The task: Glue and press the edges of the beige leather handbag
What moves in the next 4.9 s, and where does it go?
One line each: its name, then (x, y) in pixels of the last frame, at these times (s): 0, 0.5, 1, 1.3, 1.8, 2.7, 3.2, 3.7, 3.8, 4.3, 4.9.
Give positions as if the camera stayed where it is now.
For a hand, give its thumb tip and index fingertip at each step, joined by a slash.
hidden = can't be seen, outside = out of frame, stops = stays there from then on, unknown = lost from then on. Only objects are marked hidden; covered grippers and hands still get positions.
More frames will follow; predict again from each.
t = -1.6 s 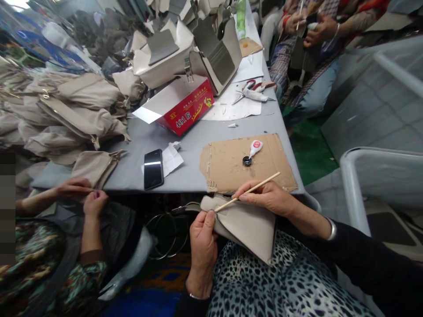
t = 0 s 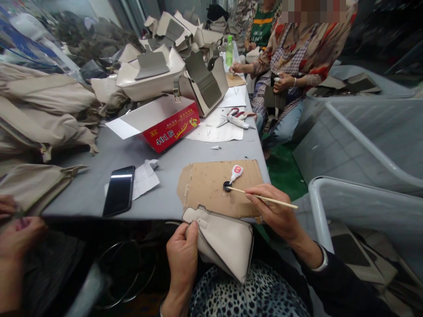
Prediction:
beige leather handbag: (225, 242) (225, 241) (227, 239) (226, 239) (225, 240) (217, 246) (218, 246) (220, 247) stops
thin wooden stick: (262, 197) (259, 200) (259, 196) (258, 196) (264, 208) (232, 246) (233, 244) (236, 237) (234, 235) (235, 230) (236, 224)
left hand: (196, 223)/(197, 233) (197, 221)/(199, 227) (197, 220)/(200, 222) (196, 220)/(200, 226) (197, 220)/(202, 226) (196, 220)/(200, 231) stops
right hand: (250, 197)/(245, 197) (245, 199)/(242, 199) (246, 194)/(244, 196) (244, 193)/(244, 198) (248, 204)/(245, 204) (229, 240)/(213, 238) (232, 240)/(216, 237) (232, 232)/(216, 230) (231, 230)/(215, 228) (232, 227)/(217, 227) (233, 223)/(221, 225)

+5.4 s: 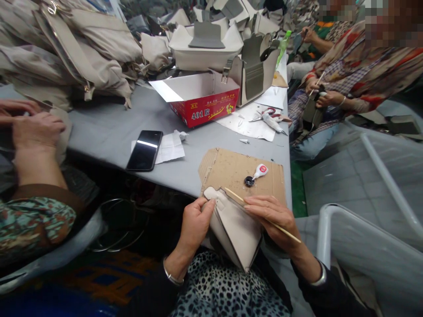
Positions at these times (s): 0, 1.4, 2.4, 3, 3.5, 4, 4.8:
beige leather handbag: (235, 232) outside outside outside outside outside outside
left hand: (215, 200)/(215, 210) (193, 262)/(197, 261) (194, 268)/(191, 259) (222, 300)/(215, 299) (220, 302)/(214, 298) (223, 299)/(219, 297) (199, 280)/(193, 285)
right hand: (254, 212)/(243, 209) (202, 257)/(204, 251) (228, 260)/(213, 242) (237, 293)/(220, 269) (231, 302)/(231, 283) outside/(232, 291) (207, 300)/(218, 286)

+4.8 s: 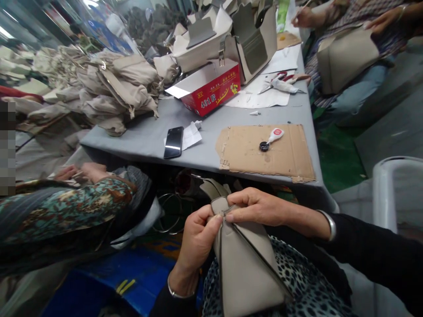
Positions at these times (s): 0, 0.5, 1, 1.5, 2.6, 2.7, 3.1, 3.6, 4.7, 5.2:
beige leather handbag: (246, 262) (245, 259) (241, 261) (239, 263) (244, 261) (247, 261) (252, 259) (258, 256) (257, 249) (255, 249)
left hand: (221, 215)/(220, 223) (219, 215)/(208, 226) (219, 217)/(207, 228) (218, 220)/(207, 219) (225, 228)/(225, 231) (226, 228)/(224, 233) (232, 223)/(232, 215) (234, 220)/(234, 212) (234, 215)/(235, 207) (233, 215)/(234, 208)
right hand: (226, 221)/(237, 220) (225, 221)/(231, 220) (222, 215)/(238, 219) (221, 225)/(240, 220) (230, 225)/(236, 224) (231, 226)/(231, 225) (236, 223)/(240, 223) (238, 216)/(251, 219) (239, 214)/(246, 217) (237, 215)/(243, 218)

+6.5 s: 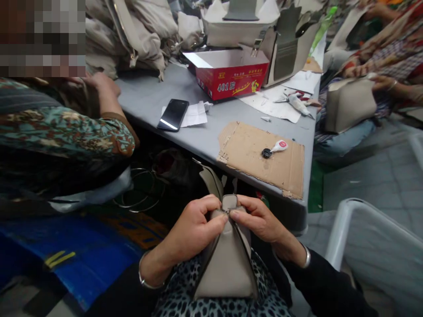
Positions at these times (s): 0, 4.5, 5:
beige leather handbag: (227, 257) hidden outside

